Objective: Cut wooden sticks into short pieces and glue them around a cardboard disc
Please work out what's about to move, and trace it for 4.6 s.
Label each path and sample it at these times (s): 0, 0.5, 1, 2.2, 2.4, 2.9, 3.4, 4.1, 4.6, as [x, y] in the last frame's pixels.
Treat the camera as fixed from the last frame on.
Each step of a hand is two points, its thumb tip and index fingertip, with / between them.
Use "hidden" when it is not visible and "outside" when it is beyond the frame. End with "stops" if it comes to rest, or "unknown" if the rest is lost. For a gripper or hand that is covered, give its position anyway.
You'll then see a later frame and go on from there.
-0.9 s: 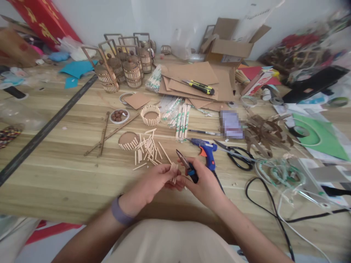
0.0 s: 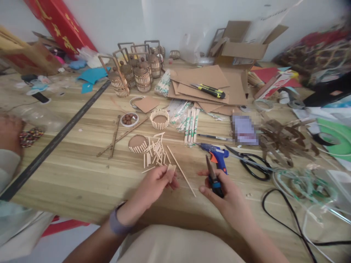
blue-handled pliers: [214, 179] [187, 174] [197, 173] [197, 177] [201, 176] [191, 187] [205, 192] stops
long wooden stick: [181, 172] [181, 172] [183, 152] [181, 152] [171, 144] [185, 148] [184, 150] [205, 168] [205, 167]
bunch of short wooden sticks: [171, 173] [156, 148] hidden hidden hidden hidden hidden hidden hidden
left hand: [177, 166]/[176, 177] [155, 156]/[159, 149] [170, 172]/[171, 176] [190, 170]/[188, 180] [185, 165]/[183, 174] [194, 171]/[191, 180] [187, 175]/[188, 182] [199, 192]/[202, 203] [199, 191]/[202, 203]
right hand: [199, 184]/[200, 175] [193, 181]/[188, 176] [198, 180]/[196, 181] [186, 181]/[188, 171] [186, 180]/[190, 176] [192, 192]/[185, 188] [204, 205]/[196, 197] [206, 208]/[196, 202] [206, 211]/[201, 206]

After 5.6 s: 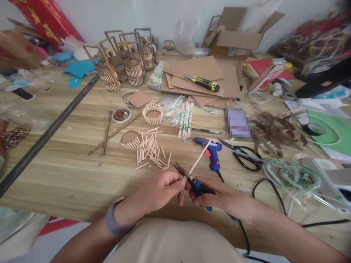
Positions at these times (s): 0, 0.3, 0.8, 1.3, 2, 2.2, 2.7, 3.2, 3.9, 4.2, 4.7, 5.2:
blue-handled pliers: [195, 185] [195, 185] [194, 184] [198, 171] [188, 166] [187, 166] [185, 163] [189, 169] [185, 174] [180, 171] [203, 176] [198, 181]
long wooden stick: [196, 162] [196, 163] [197, 162] [199, 158] [203, 162] [202, 162] [202, 160] [200, 164] [192, 161] [181, 154] [177, 157] [189, 166]
bunch of short wooden sticks: hidden hidden hidden hidden hidden hidden hidden hidden hidden hidden [173, 169] [180, 178]
left hand: [188, 180]/[185, 198] [187, 178]/[185, 195] [184, 180]/[180, 197] [172, 175]/[174, 185] [167, 175]/[170, 179] [165, 175]/[171, 179] [165, 173]/[170, 176] [183, 166]/[181, 178] [189, 175]/[185, 189] [180, 170]/[182, 171] [181, 164]/[180, 174] [190, 175]/[188, 185]
right hand: [197, 202]/[189, 195] [196, 201]/[190, 196] [195, 201]/[189, 195] [195, 174]/[190, 168] [187, 168]/[189, 170] [186, 168]/[188, 170] [185, 166]/[187, 168] [191, 174]/[184, 169] [186, 179]/[176, 162] [177, 179]/[176, 157] [192, 183]/[191, 175] [191, 193]/[192, 194]

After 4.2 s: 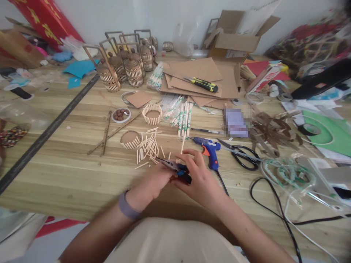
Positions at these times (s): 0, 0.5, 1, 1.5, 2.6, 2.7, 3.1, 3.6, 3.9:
blue-handled pliers: [180, 170] [202, 175] [197, 180] [195, 181] [196, 182] [196, 182] [200, 181] [188, 167] [187, 165]
long wooden stick: [181, 153] [177, 156] [188, 165] [191, 167] [193, 166] [193, 166] [184, 154] [189, 165] [183, 167]
bunch of short wooden sticks: hidden [173, 168] [180, 177] [182, 178] [183, 178] [184, 178] [175, 167] hidden hidden
left hand: [179, 169]/[182, 170] [181, 163]/[180, 173] [189, 174]/[187, 184] [193, 175]/[188, 187] [190, 174]/[187, 188] [189, 174]/[186, 189] [179, 166]/[177, 179] [173, 174]/[179, 177] [169, 173]/[175, 175]
right hand: [176, 178]/[176, 156] [191, 182]/[190, 174] [190, 191]/[191, 193] [190, 192]/[190, 194] [192, 194]/[192, 192] [191, 192]/[192, 192] [193, 187]/[194, 190] [184, 169]/[184, 165] [184, 166]/[188, 167]

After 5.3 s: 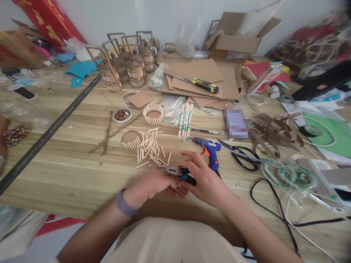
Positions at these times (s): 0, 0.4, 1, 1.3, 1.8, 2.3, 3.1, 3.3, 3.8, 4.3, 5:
blue-handled pliers: [182, 174] [180, 173] [206, 174] [205, 187] [197, 181] [198, 182] [197, 182] [197, 182] [199, 181] [189, 169] [224, 161]
long wooden stick: hidden [185, 158] [180, 163] [182, 166] [189, 170] [191, 172] [192, 171] [192, 171] [189, 165] [182, 172] [169, 159]
bunch of short wooden sticks: [174, 185] [175, 178] [176, 168] [177, 171] [182, 176] [184, 177] [184, 176] [185, 176] [180, 171] [176, 168] [170, 164]
left hand: [186, 181]/[189, 186] [182, 173]/[189, 173] [184, 165]/[183, 174] [186, 169]/[183, 177] [192, 173]/[188, 187] [195, 175]/[190, 189] [190, 174]/[185, 187] [190, 174]/[186, 188] [184, 170]/[182, 184] [177, 175]/[180, 179] [176, 160]/[174, 172]
right hand: [184, 179]/[178, 169] [175, 179]/[173, 164] [194, 180]/[192, 175] [202, 200]/[201, 199] [194, 194]/[192, 194] [196, 194]/[192, 194] [191, 193]/[189, 191] [194, 196]/[192, 193] [193, 190]/[189, 187] [187, 171]/[190, 173] [215, 160]/[215, 158]

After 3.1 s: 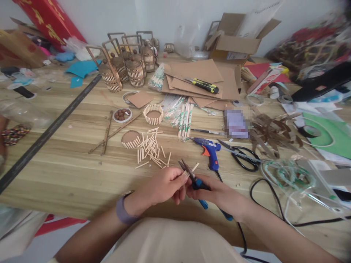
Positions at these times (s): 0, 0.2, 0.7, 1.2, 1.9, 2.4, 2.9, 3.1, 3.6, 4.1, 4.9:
blue-handled pliers: [197, 183] [197, 182] [200, 182] [189, 169] [224, 161] [224, 173] [189, 194] [203, 190] [260, 190] [276, 188] [268, 188]
long wooden stick: [192, 171] [192, 172] [189, 165] [182, 172] [170, 159] hidden hidden hidden hidden hidden hidden
bunch of short wooden sticks: [184, 176] [185, 176] [181, 171] [176, 168] [170, 164] [173, 170] [178, 192] [169, 172] hidden hidden hidden
left hand: [190, 174]/[185, 187] [190, 174]/[186, 188] [184, 170]/[182, 184] [177, 175]/[180, 179] [177, 160]/[174, 172] [181, 166]/[178, 179] [188, 186]/[188, 187] [176, 172]/[174, 180] [170, 165]/[173, 152] [164, 163]/[168, 148] [165, 169]/[165, 150]
right hand: [191, 193]/[190, 191] [194, 196]/[193, 193] [193, 190]/[189, 187] [187, 171]/[190, 173] [216, 160]/[215, 158] [219, 173]/[217, 171] [187, 193]/[176, 182] [198, 185]/[192, 175] [249, 187]/[249, 179] [261, 182]/[267, 176] [257, 182]/[264, 175]

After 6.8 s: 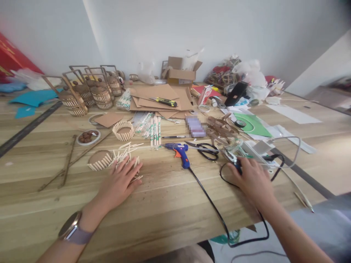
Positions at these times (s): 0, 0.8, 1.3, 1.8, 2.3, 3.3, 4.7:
blue-handled pliers: [235, 161] [230, 149] [234, 154] stops
blue hot glue gun: [180, 150] [180, 150] [181, 150] [186, 143] [178, 157] [192, 151] [186, 163]
cardboard disc with partial stick wall: [100, 159] [100, 159] [102, 161] [106, 159] [104, 161] [162, 176] [151, 163]
left hand: [141, 181]/[143, 164] [134, 172]/[139, 168] [110, 164]/[104, 152] [111, 164]/[103, 148] [108, 165]/[107, 156] [147, 179]/[155, 158] [148, 175]/[139, 147]
right hand: [229, 162]/[235, 159] [221, 148]/[223, 149] [181, 156]/[185, 160] [187, 153]/[187, 149] [176, 167]/[178, 162] [181, 158]/[182, 159] [176, 168]/[180, 173]

